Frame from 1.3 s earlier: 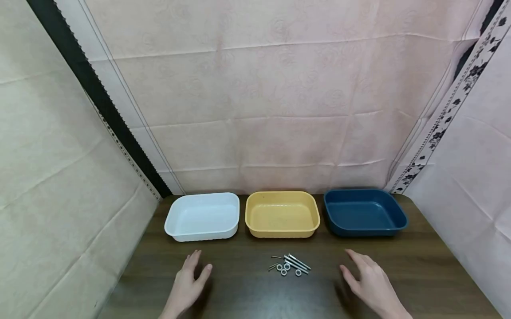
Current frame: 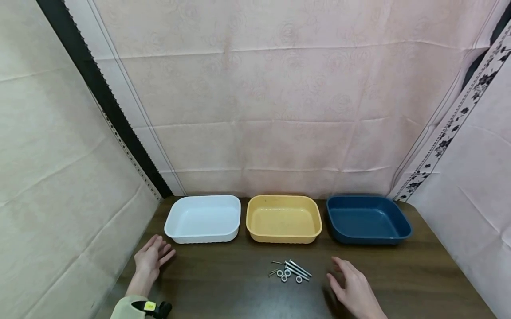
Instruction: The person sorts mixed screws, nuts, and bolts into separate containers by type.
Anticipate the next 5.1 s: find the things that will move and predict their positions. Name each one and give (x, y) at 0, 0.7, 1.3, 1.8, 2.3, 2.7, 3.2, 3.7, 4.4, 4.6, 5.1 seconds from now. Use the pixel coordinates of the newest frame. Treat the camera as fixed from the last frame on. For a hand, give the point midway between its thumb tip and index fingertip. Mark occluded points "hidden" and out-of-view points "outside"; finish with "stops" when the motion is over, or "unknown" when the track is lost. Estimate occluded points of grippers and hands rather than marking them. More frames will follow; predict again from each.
long silver bolt: (301, 268) (301, 268) (301, 268) (301, 268) (301, 268) (300, 268) (301, 266) (303, 265) (280, 243) (270, 237) (245, 227)
left hand: (155, 237) (162, 231) stops
right hand: (327, 267) (318, 264) (309, 265) (307, 269) (305, 271) (305, 271) (304, 272) (306, 271) (284, 248) (275, 242) (250, 231)

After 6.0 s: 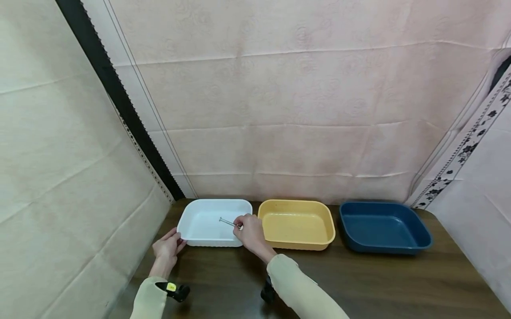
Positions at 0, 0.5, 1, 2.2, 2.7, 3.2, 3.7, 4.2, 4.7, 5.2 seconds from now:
long silver bolt: (230, 223) (226, 225) (226, 237) hidden hidden hidden hidden hidden hidden hidden
right hand: (233, 226) (229, 227) (227, 226) (287, 232) (308, 248) (313, 262) (311, 272) (308, 276) stops

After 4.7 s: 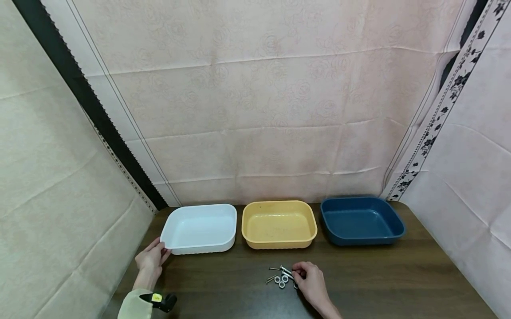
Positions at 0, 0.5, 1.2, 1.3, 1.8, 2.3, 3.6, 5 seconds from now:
long silver bolt: (291, 273) (291, 273) (290, 272) (291, 270) (285, 257) (269, 246) (216, 230) (219, 241)
right hand: (291, 272) (290, 273) (291, 274) (291, 273) (286, 259) (269, 248) (217, 230) (223, 224)

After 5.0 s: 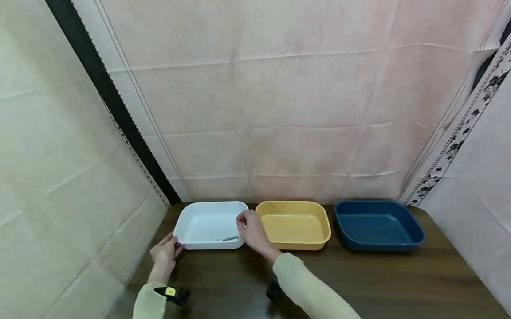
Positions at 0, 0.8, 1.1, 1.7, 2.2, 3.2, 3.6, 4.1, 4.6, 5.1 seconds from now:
long silver bolt: (304, 282) (304, 282) (304, 282) (304, 282) (304, 282) (304, 281) (305, 279) (300, 264) (284, 249) (260, 233)
right hand: (236, 222) (276, 241) (288, 252) (302, 271) (301, 278) (299, 280) (301, 278) (296, 263) (280, 247) (256, 232)

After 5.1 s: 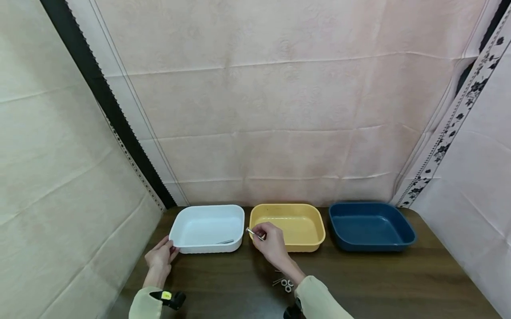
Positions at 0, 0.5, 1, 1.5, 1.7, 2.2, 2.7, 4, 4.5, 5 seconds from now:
long silver bolt: (255, 235) (240, 228) (230, 227) (222, 228) (221, 229) (225, 240) stops
left hand: (168, 239) (169, 239) (169, 239) (169, 239) (169, 239) (169, 239) (169, 238) (167, 239) (161, 244) (207, 242)
right hand: (252, 234) (236, 228) (225, 227) (218, 228) (217, 228) (219, 227) (232, 225) (282, 240) (294, 245) (303, 254)

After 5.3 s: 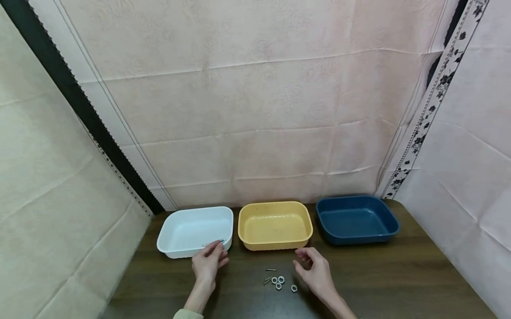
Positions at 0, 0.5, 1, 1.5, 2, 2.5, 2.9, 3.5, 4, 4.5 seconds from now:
silver hex nut: (294, 288) (294, 288) (294, 288) (294, 288) (294, 288) (294, 288) (294, 288) (295, 289) (296, 284) (293, 263)
left hand: (219, 243) (236, 240) (239, 236) stops
right hand: (293, 259) (296, 269) (295, 276) (293, 283) (291, 287) (290, 288) (290, 290) (289, 291) (291, 286) (290, 264)

